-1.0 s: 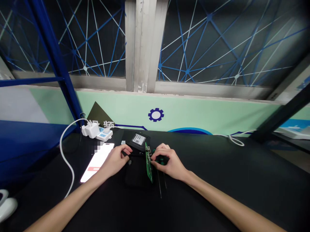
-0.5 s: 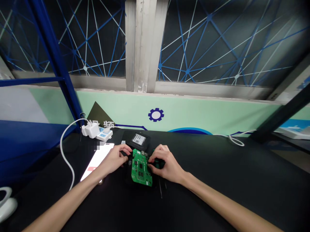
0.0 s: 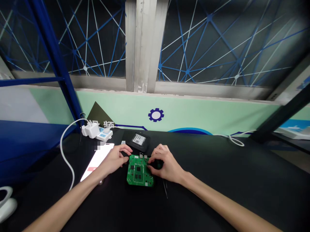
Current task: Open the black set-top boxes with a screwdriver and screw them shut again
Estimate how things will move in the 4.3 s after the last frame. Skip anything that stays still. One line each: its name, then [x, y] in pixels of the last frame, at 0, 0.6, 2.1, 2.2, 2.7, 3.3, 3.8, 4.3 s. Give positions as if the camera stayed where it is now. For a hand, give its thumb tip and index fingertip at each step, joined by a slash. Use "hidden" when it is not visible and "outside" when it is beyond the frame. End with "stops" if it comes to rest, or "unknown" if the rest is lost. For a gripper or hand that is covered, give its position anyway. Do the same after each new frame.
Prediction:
black set-top box cover with white label: [139, 141] [139, 141] [140, 140] [140, 140] [145, 146] [143, 169] stops
left hand: [129, 160]/[132, 154] [128, 160]/[132, 154] [130, 158]/[131, 158] [130, 158]/[131, 158] [128, 156]/[130, 157] [132, 150]/[133, 155] [134, 155]/[134, 157] [136, 159]/[134, 154]
right hand: [150, 167]/[150, 166] [150, 167]/[150, 167] [138, 150]/[142, 134] [137, 150]/[141, 135] [146, 159]/[148, 144] [150, 191]/[155, 170] [150, 194]/[156, 172] [150, 195]/[156, 173]

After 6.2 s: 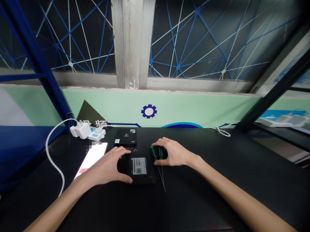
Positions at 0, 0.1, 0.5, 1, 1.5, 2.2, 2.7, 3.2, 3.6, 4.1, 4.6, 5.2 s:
green and black screwdriver: [156, 159] [156, 159] [156, 158] [160, 142] [161, 138] [153, 145] [151, 145] [152, 145] [155, 142] [156, 146] stops
left hand: [132, 181]/[131, 153] [132, 181]/[131, 153] [132, 181]/[132, 153] [133, 183]/[132, 154] [133, 183]/[132, 153] [133, 183]/[133, 153] [133, 183]/[134, 154] [134, 180]/[134, 153] [134, 176]/[133, 151] [134, 168]/[134, 157] [134, 168]/[137, 161] [133, 168]/[138, 160]
right hand: [155, 165]/[152, 146] [155, 167]/[151, 146] [154, 165]/[154, 146] [158, 144]/[163, 129] [161, 137]/[161, 136] [153, 145]/[154, 143] [152, 146]/[152, 144] [152, 146]/[154, 143] [156, 141]/[157, 139] [157, 142]/[158, 143] stops

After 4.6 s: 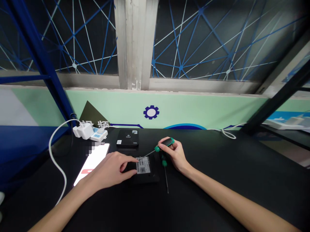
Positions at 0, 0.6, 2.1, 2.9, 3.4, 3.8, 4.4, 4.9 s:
left hand: [135, 170]/[139, 163] [134, 170]/[140, 162] [132, 162]/[135, 162] [128, 160]/[132, 160] [129, 159]/[131, 160] [129, 160]/[131, 161] [129, 160]/[132, 157] [130, 160]/[133, 159]

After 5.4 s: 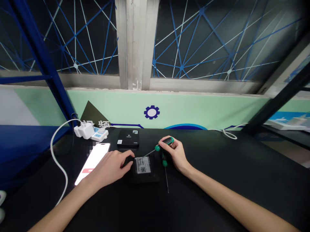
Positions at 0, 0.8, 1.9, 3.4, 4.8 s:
black set-top box shell: [144, 173] [144, 174] [143, 174] [140, 168] [140, 171]
green and black screwdriver: [158, 148] [167, 142] [160, 150] [163, 151] [158, 145]
left hand: [131, 161]/[133, 159] [131, 161]/[133, 159] [135, 166]/[133, 152] [133, 161]/[128, 157] [132, 159]/[131, 153]
right hand: [160, 142]/[162, 143] [168, 136]/[170, 136] [161, 144]/[163, 144] [164, 144]/[165, 144] [161, 142]/[163, 141]

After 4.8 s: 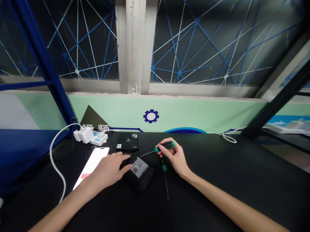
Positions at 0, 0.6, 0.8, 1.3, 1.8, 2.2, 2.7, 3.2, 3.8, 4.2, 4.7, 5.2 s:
green and black screwdriver: [157, 150] [157, 147] [154, 146] [151, 146] stops
left hand: [131, 164]/[130, 157] [134, 160]/[135, 158] [135, 160]/[136, 158] [135, 158]/[137, 159] [135, 158]/[137, 158] [135, 159]/[137, 159] [135, 158]/[132, 160] [131, 155]/[131, 161] [133, 157]/[132, 161] stops
right hand: [160, 146]/[162, 145] [156, 145]/[156, 141] [151, 147]/[150, 143] [148, 153]/[146, 146] [149, 153]/[149, 155] [148, 154]/[151, 156] [149, 155]/[148, 156] stops

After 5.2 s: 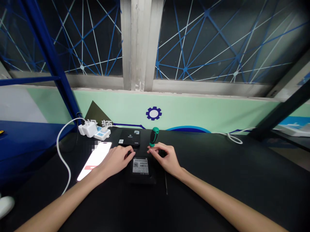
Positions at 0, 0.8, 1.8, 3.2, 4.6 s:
green and black screwdriver: [152, 143] [152, 143] [159, 137] [155, 143] [155, 143]
left hand: [134, 152]/[132, 157] [135, 154]/[132, 155] [133, 157]/[123, 160] [135, 154]/[135, 152] [135, 155]/[134, 152]
right hand: [150, 150]/[149, 152] [150, 150]/[148, 152] [154, 144]/[156, 144] [150, 149]/[155, 152] [149, 149]/[153, 155]

